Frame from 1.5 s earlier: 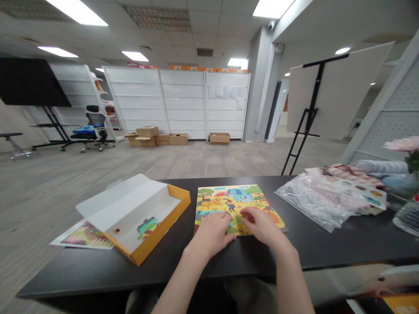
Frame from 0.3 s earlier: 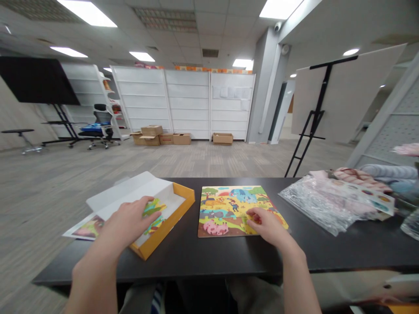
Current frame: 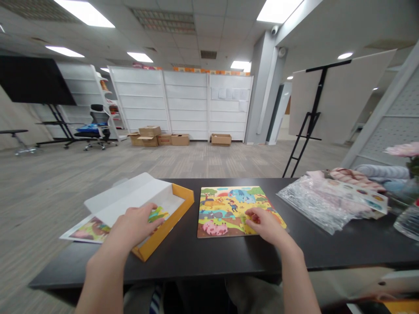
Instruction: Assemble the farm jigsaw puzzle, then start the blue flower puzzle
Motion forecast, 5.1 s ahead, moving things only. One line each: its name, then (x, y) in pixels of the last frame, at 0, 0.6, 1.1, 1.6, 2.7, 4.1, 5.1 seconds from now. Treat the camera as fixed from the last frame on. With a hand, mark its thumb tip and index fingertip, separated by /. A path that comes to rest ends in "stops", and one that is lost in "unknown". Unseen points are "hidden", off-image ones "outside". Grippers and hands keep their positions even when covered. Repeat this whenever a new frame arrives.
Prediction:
blue puzzle pieces: (208, 214) (211, 214) (208, 213) (209, 212) hidden (154, 220) hidden
blue and yellow puzzle pieces: (221, 214) hidden hidden hidden (219, 215) (223, 211) (158, 210)
left hand: (161, 217)/(154, 210) (207, 216)/(208, 213) (202, 216)/(201, 211) (206, 212)/(205, 209) (163, 198)/(166, 191) (221, 209)/(218, 204) (153, 207)/(155, 205)
right hand: (248, 221)/(246, 217) (227, 215)/(224, 213) (221, 217)/(219, 216) (222, 219)/(219, 217) (221, 222)/(218, 218) (230, 220)/(228, 217) (232, 218)/(232, 214)

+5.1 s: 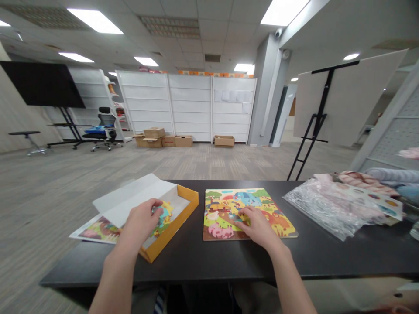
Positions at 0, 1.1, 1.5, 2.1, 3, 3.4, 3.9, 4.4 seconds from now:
blue and yellow puzzle pieces: (164, 211) (163, 221) (163, 221) (163, 221) (163, 221) (163, 221) hidden hidden
yellow-green puzzle pieces: hidden (255, 229) (256, 229) (255, 229) (254, 228) (246, 222) (163, 214) (166, 218)
left hand: (159, 208)/(161, 206) (249, 241)/(248, 235) (254, 239)/(250, 231) (253, 238)/(251, 227) (249, 229)/(252, 229) (242, 220)/(241, 222) (155, 205)/(157, 205) (203, 204)/(204, 205)
right hand: (237, 221)/(238, 217) (274, 216)/(275, 215) (277, 220)/(278, 218) (281, 224)/(282, 220) (255, 220)/(252, 214) (248, 214)/(247, 209) (258, 208)/(256, 206) (261, 213)/(260, 210)

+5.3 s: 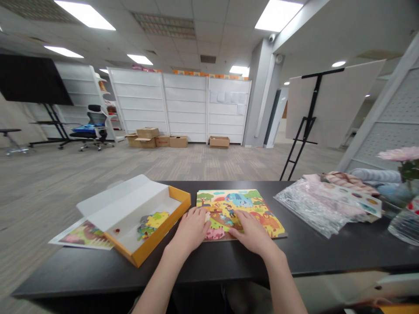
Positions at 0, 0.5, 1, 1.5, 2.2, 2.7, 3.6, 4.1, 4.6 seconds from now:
animal jigsaw puzzle: (236, 207) (240, 211) (244, 211) stops
brown and yellow puzzle pieces: hidden (201, 219) (205, 221) (207, 220) (206, 218) (205, 218) (168, 222) (144, 225) (144, 225)
green tree puzzle piece: (205, 197) (205, 197) (205, 197) (205, 197) (205, 197) (205, 197) (205, 197) (205, 197) (201, 207)
left hand: (207, 219)/(207, 214) (204, 225)/(203, 219) (203, 224)/(201, 218) (203, 223)/(200, 219) (203, 226)/(204, 215) (205, 225)/(205, 213) (175, 209)/(179, 200) (197, 214)/(198, 209) (201, 210)/(204, 205)
right hand: (232, 228)/(232, 212) (238, 218)/(239, 211) (212, 221)/(211, 217) (210, 226)/(210, 221) (211, 224)/(209, 219) (212, 223)/(209, 216) (218, 222)/(216, 221) (217, 225)/(216, 223) (215, 223)/(212, 213)

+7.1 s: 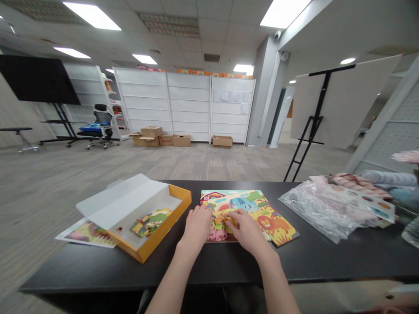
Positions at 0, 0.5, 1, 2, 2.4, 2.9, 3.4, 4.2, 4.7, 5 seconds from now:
animal jigsaw puzzle: (249, 209) (249, 209) (249, 209) (249, 209) (249, 209) (249, 209) (249, 209) (248, 210) (245, 209) (237, 207)
orange and yellow puzzle pieces: (219, 216) (220, 215) (223, 215) (224, 214) (225, 215) (214, 206) (161, 216) (157, 217) stops
orange lion puzzle pieces: (283, 235) (283, 235) (283, 235) (283, 235) (283, 235) (283, 235) (283, 235) (278, 235) (270, 237) (256, 234)
left hand: (211, 217)/(211, 218) (211, 214)/(215, 210) (217, 214)/(221, 213) (221, 217)/(223, 214) (220, 220)/(224, 215) (213, 208)/(215, 206) (149, 214)/(155, 213) (218, 230)/(219, 230) (220, 229)/(217, 229) (223, 229)/(219, 227)
right hand: (229, 221)/(226, 220) (228, 222)/(226, 223) (227, 224)/(226, 222) (228, 223)/(225, 220) (229, 224)/(226, 214) (228, 223)/(228, 217) (228, 223)/(228, 221) (277, 217)/(282, 216) (274, 225)/(277, 220) (262, 224)/(263, 217)

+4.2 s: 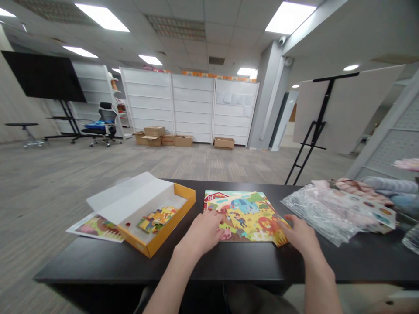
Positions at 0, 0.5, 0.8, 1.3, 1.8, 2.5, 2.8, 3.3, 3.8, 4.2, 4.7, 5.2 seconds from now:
animal jigsaw puzzle: (251, 211) (248, 210) (241, 208) (239, 208) stops
orange lion puzzle pieces: (280, 236) (273, 238) (259, 234) (254, 234) (255, 233) (263, 231) (261, 231) (256, 229) (249, 232) (239, 228) (158, 207) (159, 212)
left hand: (223, 228)/(223, 229) (225, 228)/(221, 228) (227, 228)/(224, 226) (233, 230)/(232, 227) (247, 247)/(244, 236) (250, 240)/(251, 237) (248, 238)/(255, 223) (248, 239)/(252, 219) (247, 244)/(253, 232) (239, 241)/(241, 226) (162, 209)/(158, 200) (173, 206)/(173, 202)
right hand: (280, 219)/(285, 219) (276, 227)/(280, 222) (265, 225)/(266, 219) (259, 225)/(260, 220) (262, 216)/(261, 215) (271, 213)/(268, 213) (272, 214)/(269, 214) (263, 220)/(261, 221) (247, 219)/(246, 219) (242, 216)/(240, 208) (248, 215)/(249, 206) (258, 220)/(264, 215)

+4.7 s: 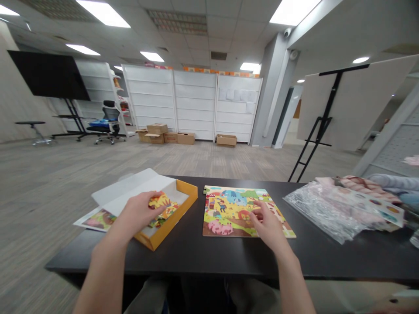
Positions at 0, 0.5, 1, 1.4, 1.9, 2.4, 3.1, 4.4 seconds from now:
orange lion puzzle pieces: (159, 202) (160, 207) (161, 213) (161, 213) (161, 213) (161, 213) hidden hidden
red and yellow puzzle pieces: hidden hidden hidden (244, 222) (239, 219) (203, 190) (160, 212) (160, 212)
left hand: (163, 204)/(160, 196) (175, 202)/(174, 197) (239, 236)/(231, 217) (232, 241)/(226, 231) (236, 231)/(235, 212) (203, 201)/(202, 192) (220, 217)/(221, 213) (238, 225)/(239, 214)
right hand: (249, 211)/(250, 202) (259, 216)/(265, 212) (259, 215)/(261, 209) (256, 216)/(257, 213) (245, 212)/(247, 207) (252, 212)/(251, 213) (253, 217)/(250, 217) (244, 212)/(244, 209)

